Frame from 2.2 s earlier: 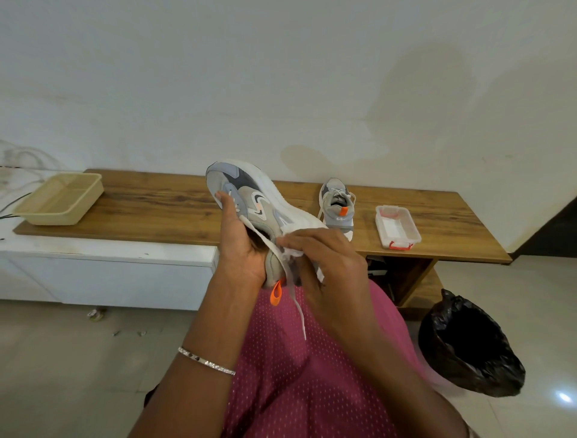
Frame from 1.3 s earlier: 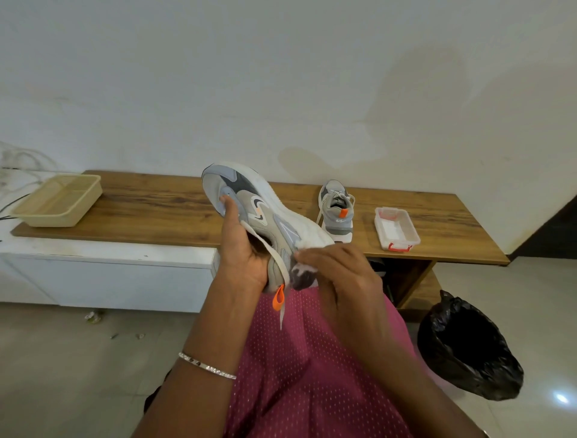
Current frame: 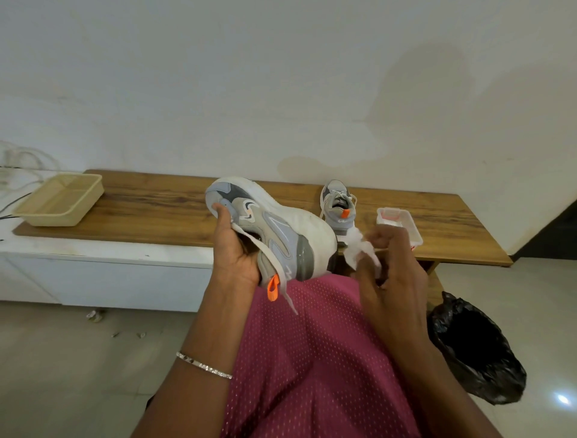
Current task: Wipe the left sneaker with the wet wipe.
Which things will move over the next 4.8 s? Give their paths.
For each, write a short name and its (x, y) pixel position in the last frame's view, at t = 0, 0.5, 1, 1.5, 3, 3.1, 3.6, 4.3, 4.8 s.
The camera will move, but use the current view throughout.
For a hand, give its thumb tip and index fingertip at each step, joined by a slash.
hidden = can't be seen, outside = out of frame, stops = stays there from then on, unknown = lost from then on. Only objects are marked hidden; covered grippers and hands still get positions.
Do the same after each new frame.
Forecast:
grey and white sneaker: (273, 230) (271, 228) (272, 227) (285, 231) (277, 229) (277, 230) (279, 231) (271, 231) (276, 231)
white wet wipe: (359, 248) (308, 268) (321, 231) (340, 225) (288, 256) (295, 268) (314, 234) (319, 251) (319, 236)
left hand: (223, 197)/(260, 198) (227, 195)/(258, 202) (238, 194)/(261, 198) (257, 195)/(276, 201) (260, 209)/(274, 209) (259, 209)/(269, 209) (259, 206)/(269, 206) stops
right hand: (360, 256)/(364, 236) (294, 282)/(301, 275) (317, 244)/(325, 241) (316, 219)/(328, 216) (308, 267)/(302, 250) (308, 284)/(304, 264) (335, 239)/(324, 229) (338, 263)/(328, 249) (334, 243)/(328, 224)

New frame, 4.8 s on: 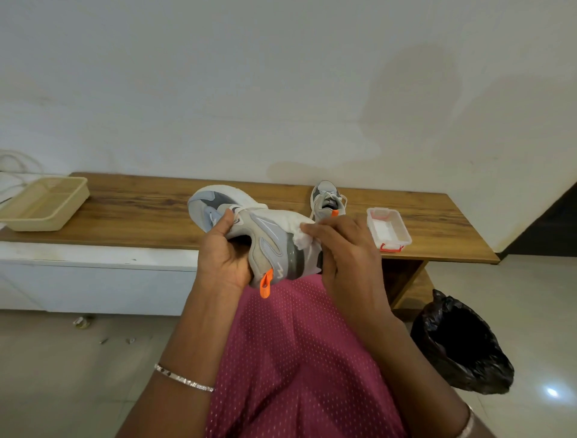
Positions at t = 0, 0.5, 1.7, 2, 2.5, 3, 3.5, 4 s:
grey and white sneaker: (261, 233) (261, 237) (256, 237) (257, 236) (254, 231) (259, 214) (273, 212) (264, 214)
white wet wipe: (304, 238) (270, 258) (275, 237) (277, 273) (304, 258) (311, 225) (346, 174) (334, 205)
left hand: (239, 207)/(253, 207) (241, 217)/(250, 218) (243, 214)/(249, 213) (233, 213)/(240, 211) (236, 210)/(244, 211) (274, 213)/(279, 213) (286, 209)/(289, 206) (300, 241)/(287, 214)
right hand: (319, 245)/(313, 225) (282, 273)/(278, 258) (299, 250)/(293, 232) (294, 283)/(290, 267) (318, 263)/(313, 255) (324, 224)/(317, 217) (336, 171)/(335, 160) (321, 242)/(322, 194)

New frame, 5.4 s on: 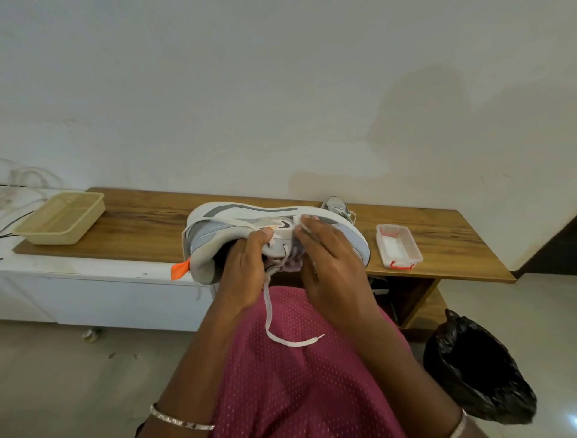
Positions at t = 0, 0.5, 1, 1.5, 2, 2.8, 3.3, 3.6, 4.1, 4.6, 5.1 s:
grey and white sneaker: (275, 233) (289, 232) (300, 235) (294, 240) (282, 237) (289, 237) (283, 235) (285, 236) (284, 236) (278, 230) (269, 227)
white wet wipe: (300, 221) (308, 227) (314, 235) (315, 227) (297, 237) (340, 237) (310, 226) (331, 230) (326, 236) (300, 218) (273, 221)
left hand: (266, 229)/(282, 231) (274, 214)/(284, 223) (240, 206)/(269, 226) (229, 220)/(281, 225) (242, 224)/(290, 223) (252, 222)/(286, 214) (261, 226)/(295, 221) (276, 220)/(292, 220) (270, 223)/(290, 221) (276, 226)/(299, 222) (279, 233)/(304, 232)
right hand: (306, 263)/(304, 229) (311, 246)/(316, 231) (318, 248)/(323, 236) (335, 261)/(323, 231) (317, 251)/(304, 237) (352, 248)/(341, 234) (327, 236)/(317, 221) (342, 232)/(331, 219) (337, 243)/(329, 225) (313, 225)/(303, 210) (290, 228)/(282, 216)

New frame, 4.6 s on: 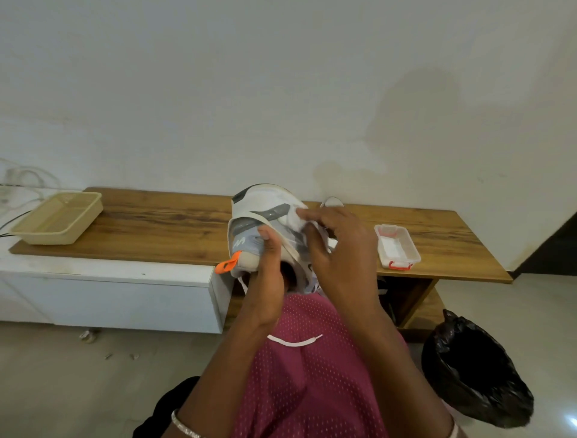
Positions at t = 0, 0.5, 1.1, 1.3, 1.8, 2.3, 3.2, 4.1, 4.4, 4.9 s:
grey and white sneaker: (278, 230) (269, 227) (274, 226) (276, 236) (274, 230) (278, 238) (297, 251) (299, 251) (300, 253) (282, 244)
white wet wipe: (299, 218) (273, 221) (263, 232) (296, 245) (276, 241) (299, 240) (385, 240) (401, 254) (315, 230) (289, 228)
left hand: (275, 226)/(299, 222) (279, 233)/(303, 232) (252, 241)/(304, 234) (237, 221)/(284, 214) (243, 228)/(300, 224) (257, 223)/(290, 215) (234, 226)/(293, 219) (235, 219)/(285, 216) (240, 218)/(292, 214) (231, 226)/(291, 223)
right hand: (312, 225)/(303, 210) (289, 228)/(281, 216) (279, 236)/(269, 229) (311, 253)/(303, 240) (292, 245)/(280, 234) (316, 253)/(304, 246) (379, 246)/(383, 249) (400, 258)/(399, 256) (330, 237)/(324, 229) (307, 241)/(295, 230)

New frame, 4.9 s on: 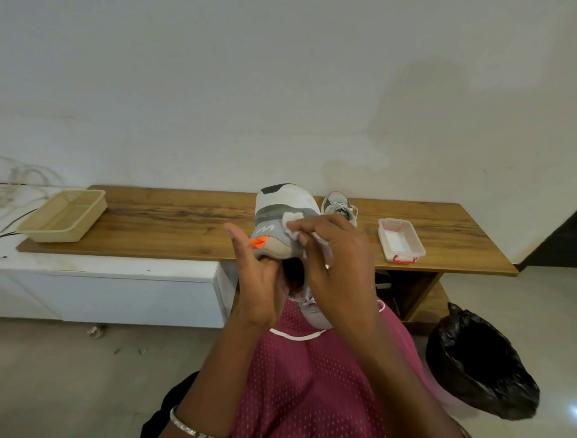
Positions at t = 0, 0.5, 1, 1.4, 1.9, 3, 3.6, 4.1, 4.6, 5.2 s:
grey and white sneaker: (287, 238) (285, 225) (296, 211) (290, 226) (292, 217) (295, 234) (298, 235) (298, 234) (293, 233) (273, 228)
white wet wipe: (293, 223) (279, 231) (267, 227) (293, 221) (284, 225) (305, 211) (310, 209) (319, 206) (328, 217) (299, 233)
left hand: (235, 221)/(295, 218) (247, 218)/(302, 223) (254, 224)/(308, 224) (247, 219)/(296, 214) (261, 221)/(297, 218) (261, 213)/(291, 209) (256, 215)/(304, 212) (254, 210)/(296, 209) (271, 221)/(296, 219) (266, 237)/(271, 227)
right hand: (311, 235)/(299, 225) (297, 248)/(285, 235) (296, 241)/(281, 227) (310, 232)/(296, 220) (302, 235)/(289, 220) (324, 217)/(310, 203) (326, 211)/(313, 197) (338, 209)/(327, 198) (342, 225)/(335, 212) (314, 243)/(310, 226)

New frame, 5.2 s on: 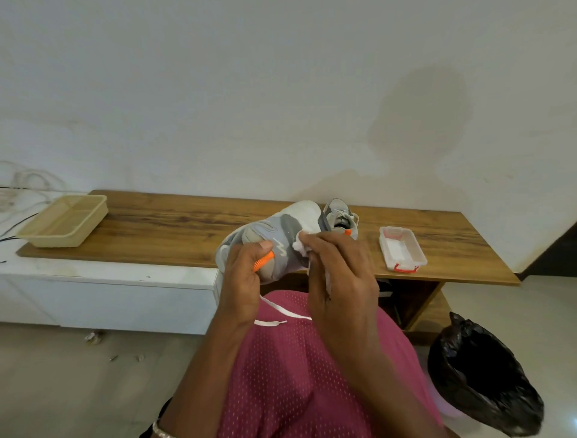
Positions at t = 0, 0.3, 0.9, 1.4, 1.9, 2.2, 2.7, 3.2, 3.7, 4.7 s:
grey and white sneaker: (275, 238) (272, 261) (290, 272) (288, 270) (279, 263) (281, 265) (284, 262) (275, 238) (278, 229) (296, 215)
white wet wipe: (301, 244) (275, 242) (289, 243) (291, 243) (297, 266) (308, 238) (311, 243) (324, 272) (324, 252) (321, 214)
left hand: (268, 247)/(273, 237) (274, 241)/(294, 248) (280, 242)/(292, 244) (265, 241)/(275, 263) (281, 231)/(280, 260) (277, 234)/(278, 258) (277, 237)/(276, 263) (300, 258)/(299, 262) (307, 261)/(304, 252) (326, 242)/(315, 252)
right hand: (316, 254)/(313, 237) (296, 243)/(283, 234) (300, 239)/(284, 234) (316, 244)/(303, 239) (309, 269)/(304, 257) (321, 233)/(315, 222) (327, 247)/(319, 235) (334, 257)/(330, 247) (339, 260)/(333, 248) (332, 214)/(321, 211)

